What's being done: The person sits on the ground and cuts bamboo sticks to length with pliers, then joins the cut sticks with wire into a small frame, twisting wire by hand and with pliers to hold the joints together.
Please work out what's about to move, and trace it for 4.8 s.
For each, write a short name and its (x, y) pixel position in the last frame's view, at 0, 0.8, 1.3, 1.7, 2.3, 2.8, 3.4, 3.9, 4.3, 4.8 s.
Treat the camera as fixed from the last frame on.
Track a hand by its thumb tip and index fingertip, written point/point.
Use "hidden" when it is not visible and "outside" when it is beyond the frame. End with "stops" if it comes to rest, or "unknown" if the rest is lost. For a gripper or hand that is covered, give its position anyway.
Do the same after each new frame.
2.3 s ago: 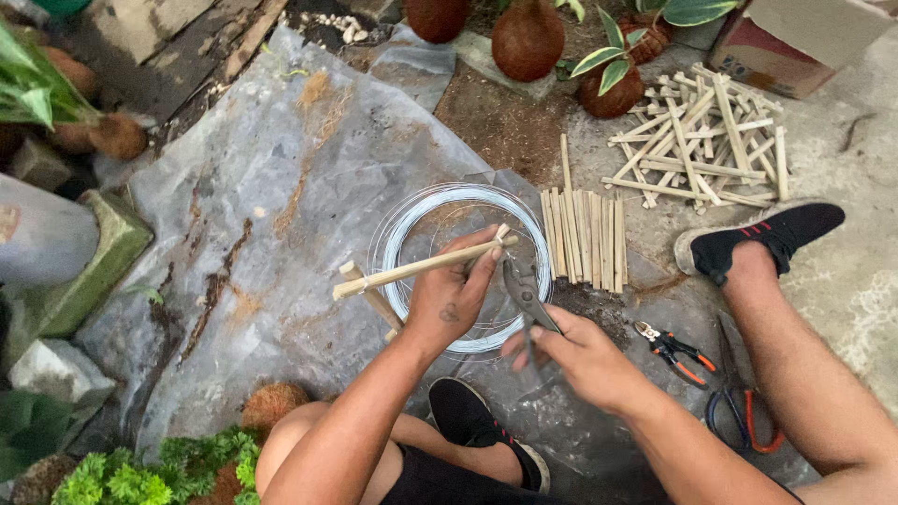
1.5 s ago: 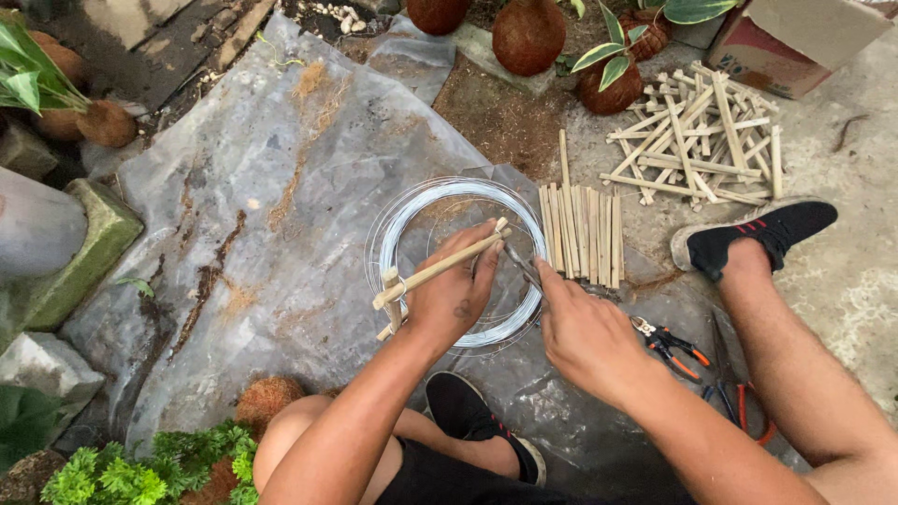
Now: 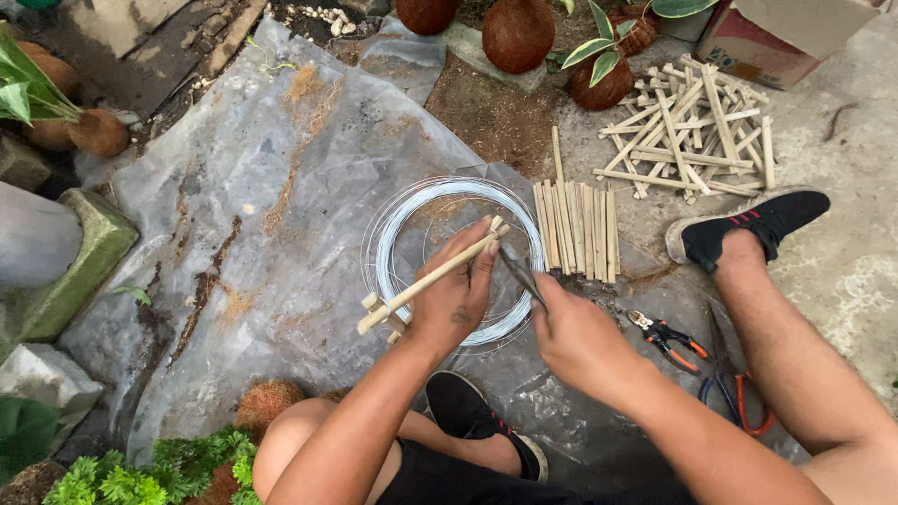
triangular bamboo frame: (425, 285) (410, 267) (422, 274) (420, 274) (419, 272) (432, 275) (429, 277) (426, 277) (438, 282) (431, 281)
gray metal pliers: (523, 276) (530, 267) (523, 262) (524, 275) (538, 288) (530, 272) (543, 309) (530, 274) (529, 273) (541, 291)
left hand: (493, 246)/(488, 218) (483, 233)/(488, 219) (490, 238)/(485, 214) (495, 240)/(487, 218) (493, 242)/(489, 220) (498, 243)/(496, 224) (504, 248)/(506, 223) (498, 240)/(497, 218) (501, 247)/(498, 226) (504, 251)/(505, 227)
right hand: (533, 303)/(532, 272) (564, 316)/(559, 248) (554, 303)/(549, 242) (525, 297)/(528, 291) (553, 322)/(551, 276) (552, 313)/(551, 259) (542, 313)/(514, 314) (552, 321)/(556, 260) (553, 307)/(551, 266) (545, 314)/(521, 312)

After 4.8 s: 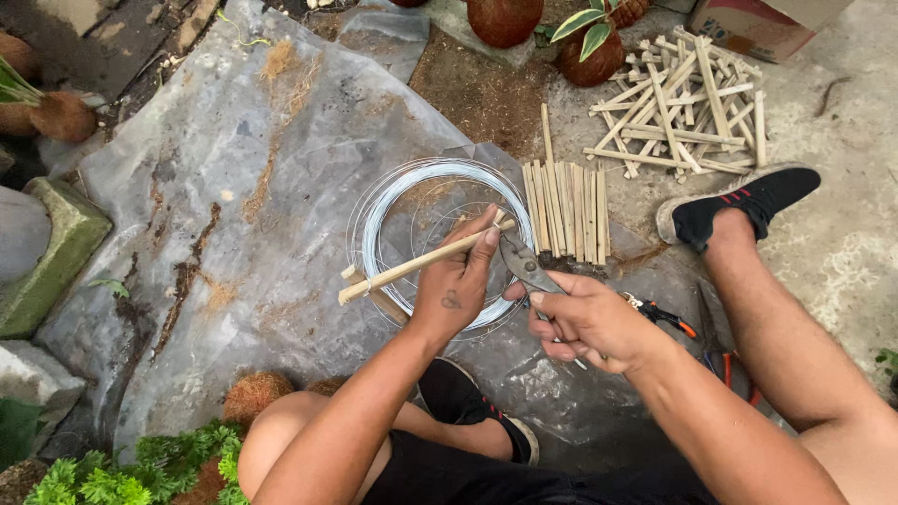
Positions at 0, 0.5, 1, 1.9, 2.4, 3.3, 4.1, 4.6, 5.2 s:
triangular bamboo frame: (420, 267) (422, 272) (395, 264) (425, 270) (429, 294) (432, 305) (444, 291) stops
gray metal pliers: (532, 275) (530, 278) (573, 341) (579, 362) stops
orange and black wire cutters: (659, 316) (659, 316) (659, 316) (585, 290) (496, 297) (508, 312) (554, 285) (530, 282) (566, 295)
left hand: (494, 234)/(495, 209) (490, 239)/(489, 213) (456, 223)/(470, 216) (490, 219)/(487, 191) (484, 229)/(474, 183) (495, 258)/(498, 199) (471, 233)/(500, 246) (473, 234)/(501, 251) (472, 240)/(506, 251)
right hand: (536, 298)/(512, 296) (529, 288)/(499, 293) (565, 358)/(568, 338) (574, 298)/(567, 287) (496, 328)/(480, 282) (509, 338)/(489, 312) (545, 303)/(576, 260) (539, 300)/(563, 255) (550, 307)/(586, 261)

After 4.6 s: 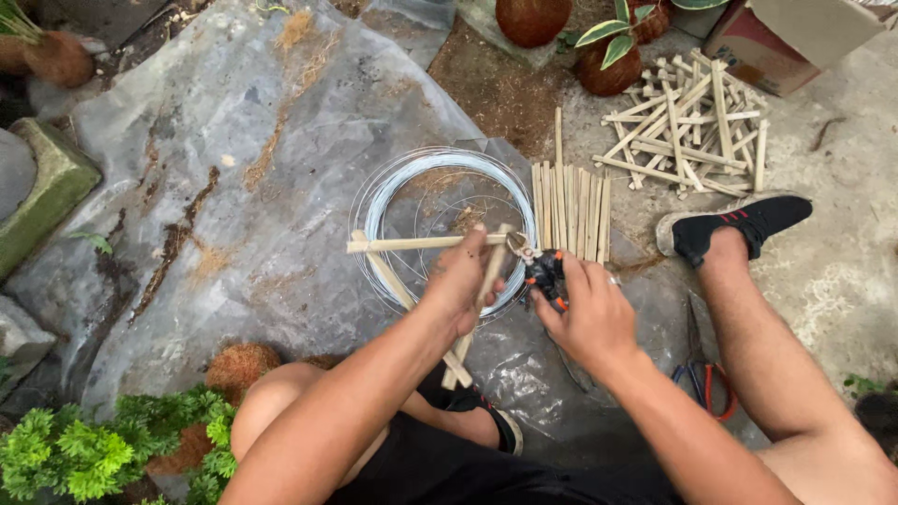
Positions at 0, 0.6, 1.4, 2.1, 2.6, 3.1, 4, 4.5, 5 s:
triangular bamboo frame: (442, 285) (443, 285) (440, 281) (462, 253) (534, 307) (576, 281) (580, 248) (632, 175) (610, 205)
orange and black wire cutters: (542, 274) (575, 290) (549, 289) (609, 297) hidden hidden (621, 354) stops
left hand: (478, 226)/(503, 247) (477, 232)/(509, 247) (491, 241)/(516, 263) (524, 294)/(492, 305) (491, 352)/(488, 337) (507, 278)/(511, 268) (459, 242)/(450, 224) (439, 237)/(437, 224) (429, 263)/(432, 250)
right hand: (539, 296)/(568, 255) (550, 304)/(591, 262) (545, 319)/(571, 270) (589, 303)/(617, 289) (598, 299)/(571, 286) (604, 310)/(592, 300) (611, 295)/(606, 274) (587, 310)/(595, 308) (610, 243)/(612, 216)

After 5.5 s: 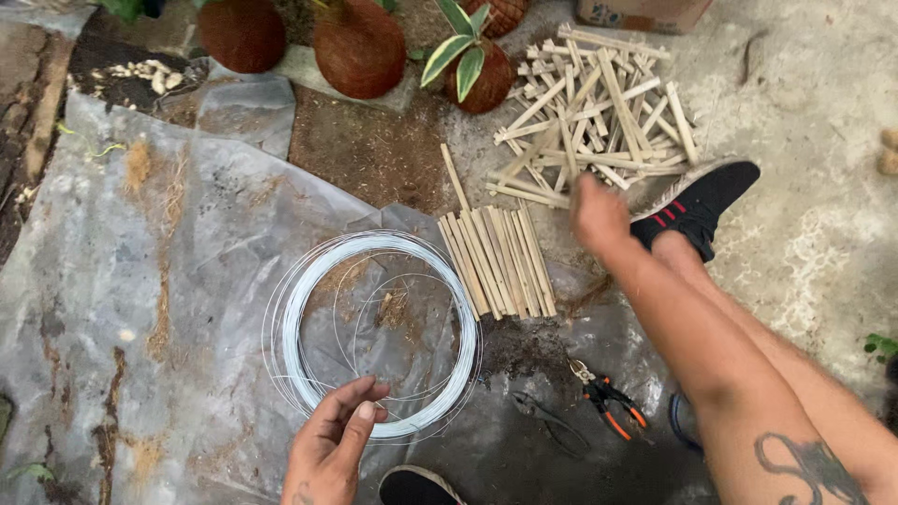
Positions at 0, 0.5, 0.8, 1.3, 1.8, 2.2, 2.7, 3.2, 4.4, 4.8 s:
triangular bamboo frame: (544, 166) (536, 167) (549, 135) (614, 90) stops
bamboo stick: hidden hidden hidden hidden hidden (528, 263) (556, 262) (555, 231) (455, 396) (427, 395)
bamboo stick: hidden hidden hidden hidden hidden (537, 262) (563, 261) (564, 233) (467, 394) (443, 392)
bamboo stick: hidden hidden hidden hidden hidden (543, 269) (568, 267) (571, 243) (510, 405) (553, 377)
left hand: (366, 410)/(371, 385) (374, 414)/(373, 389) (375, 411)/(374, 391) (400, 408)/(396, 386) (408, 406)/(407, 383) (408, 404)/(407, 381) (413, 405)/(409, 378) (421, 391)/(418, 365) (448, 356)/(452, 346) (413, 352)/(416, 339)
right hand: (568, 187)/(574, 178) (547, 189)/(562, 182) (578, 164)/(576, 156) (617, 114)/(642, 97) (516, 247)/(541, 229) (510, 260)/(529, 248) (528, 241)/(534, 247) (549, 213)/(538, 207) (503, 382)/(492, 382) (538, 358)/(533, 345)

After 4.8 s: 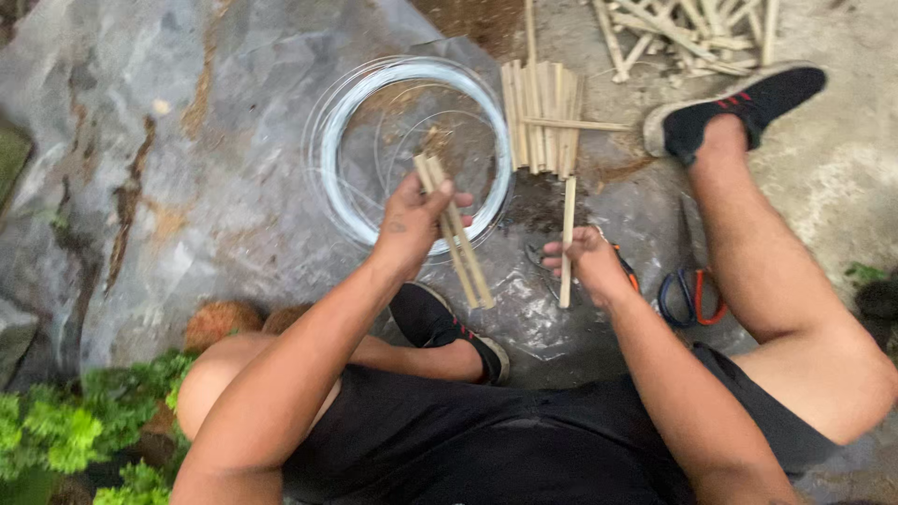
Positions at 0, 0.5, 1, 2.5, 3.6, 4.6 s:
bamboo stick: (446, 231) (446, 236) (465, 250) (459, 247) (458, 204) (509, 240)
bamboo stick: (462, 233) (461, 240) (482, 251) (495, 240) (512, 215) (518, 283)
bamboo stick: (567, 241) (629, 150) (633, 160) stops
left hand: (446, 185)/(448, 179) (452, 192)/(458, 191) (480, 205)/(484, 198) (472, 203)/(475, 184) (427, 182)/(423, 173) (518, 263)/(504, 255)
right hand: (553, 231)/(550, 222) (620, 128)/(621, 127) (483, 255)/(473, 248) (499, 256)/(492, 244) (533, 234)/(517, 228) (514, 250)/(523, 216)

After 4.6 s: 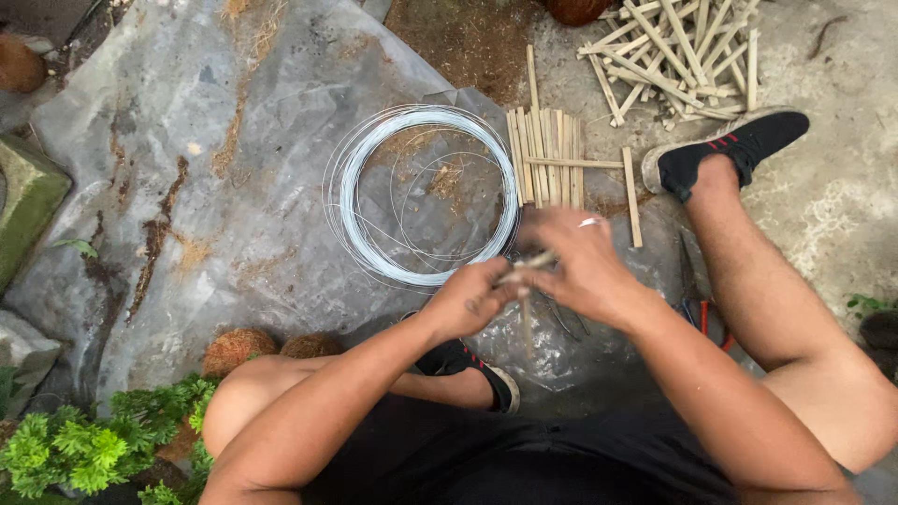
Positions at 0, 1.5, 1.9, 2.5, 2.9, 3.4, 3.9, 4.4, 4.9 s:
bamboo stick: (516, 271) (501, 245) (501, 245) (502, 245) (502, 245) (446, 199) (305, 118) (391, 156) (517, 249)
bamboo stick: (526, 311) (528, 295) (526, 298) (523, 301) (522, 301) (464, 242) (354, 165) (416, 218) (504, 319)
left hand: (525, 292)/(512, 284) (505, 248)/(510, 247) (507, 252)/(512, 250) (509, 252)/(508, 256) (506, 252)/(507, 262) (450, 217)/(449, 210) (315, 132)/(317, 147) (391, 179)/(394, 180) (507, 259)/(499, 267)
right hand: (522, 279)/(529, 247) (521, 271)/(507, 273) (519, 275)/(505, 273) (517, 276)/(503, 277) (516, 277)/(502, 278) (548, 251)/(544, 240) (512, 269)/(510, 245) (447, 253)/(440, 247) (550, 266)/(539, 266)

